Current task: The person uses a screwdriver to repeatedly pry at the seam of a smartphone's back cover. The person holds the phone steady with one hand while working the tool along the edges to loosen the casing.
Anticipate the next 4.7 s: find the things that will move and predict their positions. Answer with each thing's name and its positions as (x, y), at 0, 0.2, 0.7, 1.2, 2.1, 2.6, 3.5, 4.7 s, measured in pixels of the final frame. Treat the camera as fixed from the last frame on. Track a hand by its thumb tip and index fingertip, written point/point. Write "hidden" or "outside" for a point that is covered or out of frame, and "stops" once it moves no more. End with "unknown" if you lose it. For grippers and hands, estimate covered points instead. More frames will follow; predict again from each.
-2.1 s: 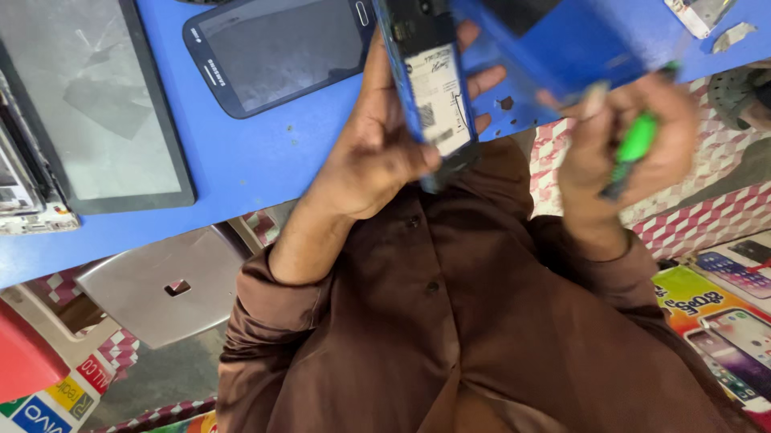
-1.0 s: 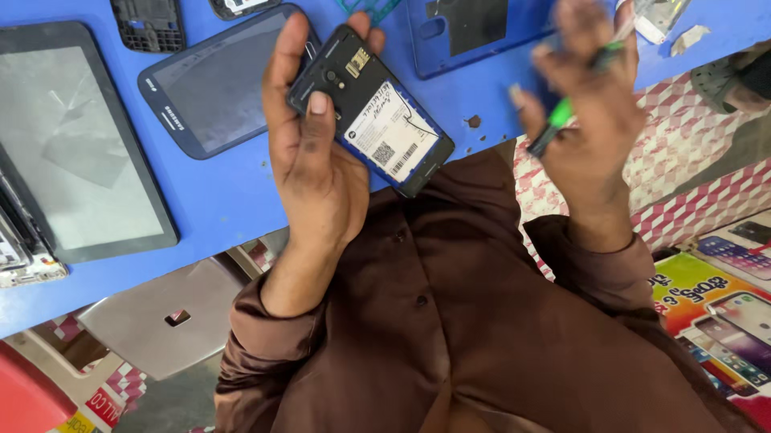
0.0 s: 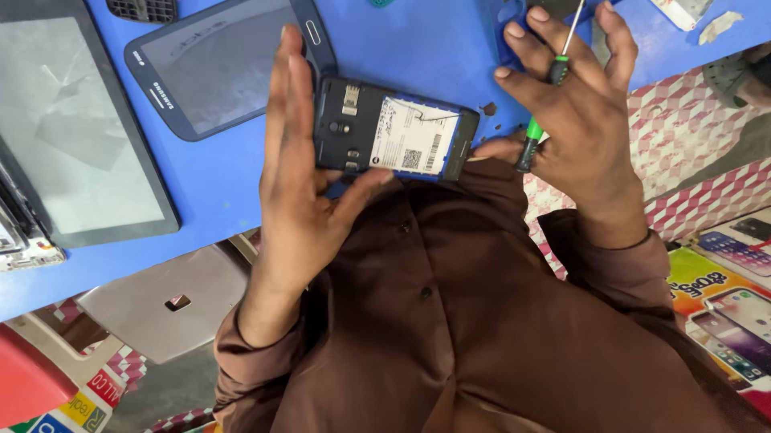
black smartphone with white label: (395, 131) (399, 146) (397, 122) (394, 118) (409, 121) (415, 120) (410, 121) (407, 117)
blue phone back cover: (524, 26) (531, 22) (561, 18) stops
green and black screwdriver: (551, 90) (558, 81) (593, 83) (621, 125) (640, 58) (610, 102) (581, 119) (544, 119)
left hand: (393, 166)/(297, 55) (394, 197)/(341, 83) (397, 176)/(334, 95) (392, 162)/(328, 94) (381, 178)/(337, 106) (388, 186)/(339, 110) (382, 178)/(336, 109) (377, 177)/(335, 110)
right hand: (470, 154)/(503, 75) (476, 145)/(514, 69) (509, 105)/(540, 70) (658, 142)/(608, 89) (600, 53)/outside (562, 105)/(735, 73) (534, 131)/(690, 107) (518, 116)/(602, 100)

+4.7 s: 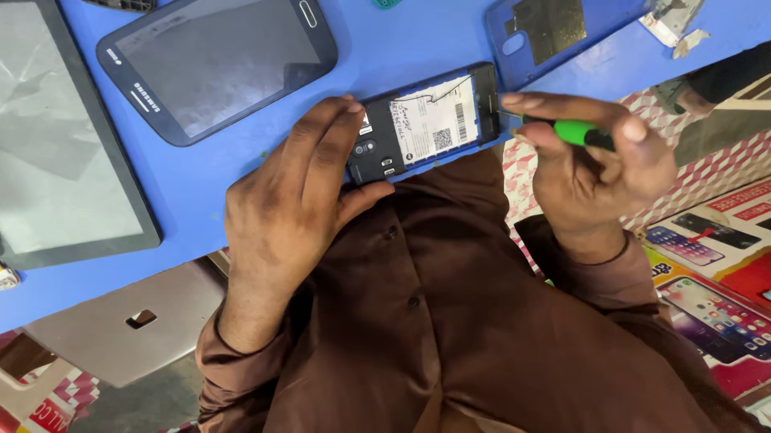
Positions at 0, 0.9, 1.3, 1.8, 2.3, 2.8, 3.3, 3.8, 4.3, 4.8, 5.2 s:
black smartphone with white label: (420, 124) (417, 125) (418, 125) (418, 126) (417, 125) (418, 124) (417, 120) (416, 120) (414, 118) (414, 119) (413, 109)
green and black screwdriver: (566, 130) (563, 121) (569, 121) (575, 117) (582, 113) (585, 115) (631, 108) (600, 114) (594, 113) (616, 108) (621, 83)
left hand: (385, 185)/(348, 116) (387, 183)/(346, 113) (385, 183)/(345, 113) (384, 184)/(343, 112) (384, 180)/(344, 114) (384, 177)/(345, 113) (386, 177)/(340, 110) (386, 177)/(340, 107) (385, 176)/(339, 105) (386, 192)/(334, 121) (494, 127)/(481, 77)
right hand: (532, 126)/(637, 115) (532, 126)/(634, 100) (529, 135)/(638, 106) (538, 143)/(659, 114) (555, 123)/(680, 88) (564, 121)/(691, 96) (615, 112)/(769, 84) (581, 128)/(722, 98) (575, 121)/(716, 94) (601, 111)/(754, 89) (603, 80)/(764, 49)

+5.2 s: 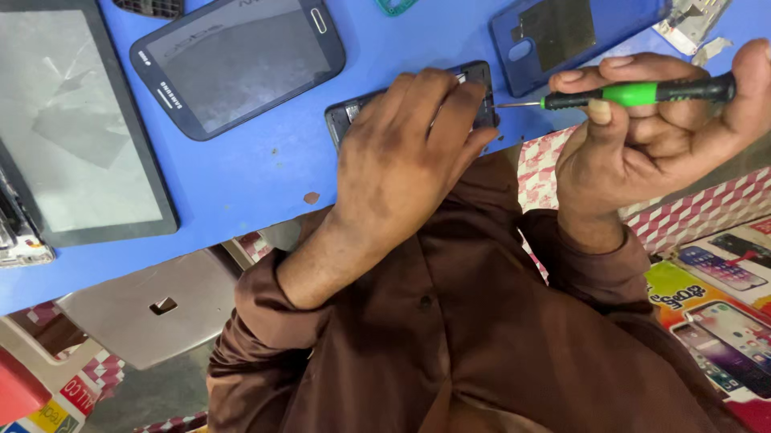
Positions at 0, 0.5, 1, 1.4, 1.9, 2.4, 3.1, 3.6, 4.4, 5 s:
black smartphone with white label: (411, 117) (451, 114) (451, 114) (416, 122) (415, 126) stops
green and black screwdriver: (619, 95) (635, 82) (627, 94) (630, 82) (608, 100) (591, 97) (549, 99) (565, 106) stops
left hand: (490, 135)/(475, 88) (433, 104)/(447, 79) (408, 72)/(412, 45) (399, 174)/(353, 102) (387, 182)/(354, 105) stops
right hand: (602, 91)/(764, 64) (619, 84)/outside (615, 91)/(766, 68) (614, 84)/(768, 51) (589, 104)/(741, 69) (569, 98)/(712, 72) (545, 100)/(614, 63) (546, 101)/(657, 62) (539, 112)/(658, 66) (546, 123)/(665, 75)

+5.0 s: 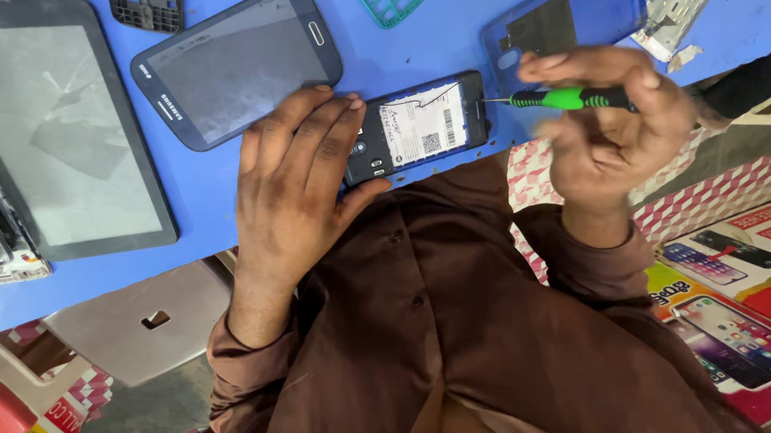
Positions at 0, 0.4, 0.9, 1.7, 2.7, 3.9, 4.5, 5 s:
black smartphone with white label: (408, 129) (407, 128) (408, 131) (405, 127) (406, 127) (402, 129) (385, 131) (433, 125)
green and black screwdriver: (558, 99) (557, 95) (580, 95) (574, 93) (565, 95) (627, 65) (627, 52) (616, 58)
left hand: (385, 183)/(354, 106) (384, 184)/(354, 105) (393, 185)/(353, 106) (387, 169)/(352, 106) (389, 170)/(354, 104) (482, 118)/(488, 96) (488, 102)/(489, 88) (410, 74)/(414, 58)
right hand: (537, 121)/(645, 71) (565, 95)/(647, 51) (568, 96)/(697, 54) (562, 97)/(691, 58) (541, 106)/(673, 65) (619, 64)/(767, 19) (611, 61)/(735, 17) (599, 66)/(709, 23)

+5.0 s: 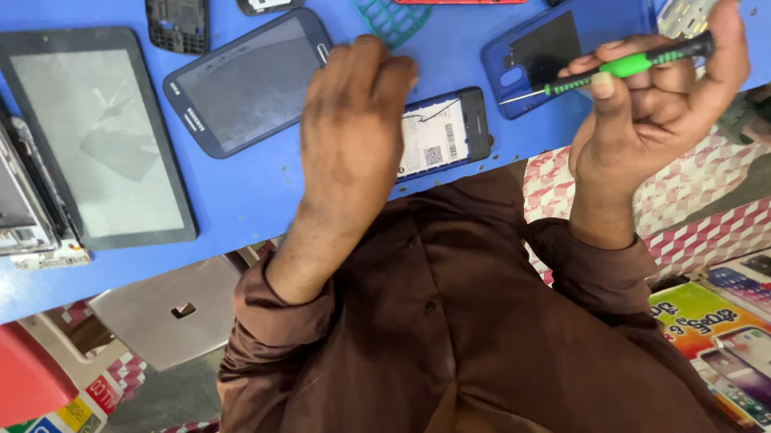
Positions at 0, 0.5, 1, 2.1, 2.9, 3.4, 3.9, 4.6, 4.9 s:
black smartphone with white label: (422, 136) (408, 140) stops
green and black screwdriver: (612, 70) (610, 75) (562, 77) (504, 96) (511, 95) (496, 100) (504, 92) (515, 89) (517, 85)
left hand: (400, 89)/(402, 74) (386, 156)/(357, 115) (392, 191)/(350, 124) (385, 190)/(347, 128) stops
right hand: (595, 78)/(706, 34) (600, 77)/(744, 19) (551, 80)/(670, 36) (471, 103)/(534, 68) (514, 101)/(543, 64) (482, 123)/(524, 79) (501, 110)/(535, 61) (488, 107)/(551, 60) (488, 110)/(552, 63)

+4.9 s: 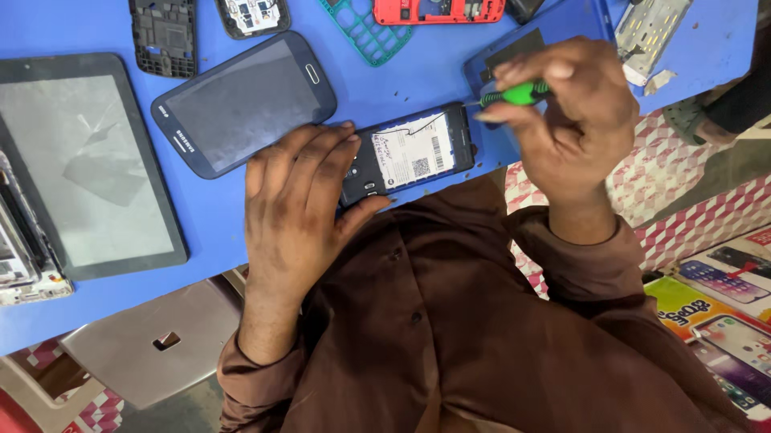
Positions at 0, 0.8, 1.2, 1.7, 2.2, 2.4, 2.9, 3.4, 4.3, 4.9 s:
black smartphone with white label: (400, 153) (397, 149) (396, 150) (398, 148) (396, 150) (398, 152) (395, 154) (397, 153) (433, 142) (408, 147)
green and black screwdriver: (512, 94) (520, 82) (518, 87) (514, 95) (511, 99) (525, 85) (550, 86) (542, 90) (525, 93) (592, 70)
left hand: (386, 199)/(348, 139) (382, 197)/(344, 136) (382, 197)/(344, 137) (383, 194)/(345, 133) (382, 196)/(344, 136) (383, 195)/(345, 134) (386, 189)/(349, 133) (387, 187)/(350, 130) (430, 150)/(428, 106) (466, 116)/(471, 96)
right hand: (483, 118)/(547, 73) (490, 106)/(567, 47) (513, 97)/(585, 42) (483, 105)/(555, 74) (493, 112)/(555, 78) (528, 93)/(589, 38) (536, 88)/(641, 42) (532, 92)/(625, 47) (501, 120)/(583, 68) (573, 78)/(695, 30)

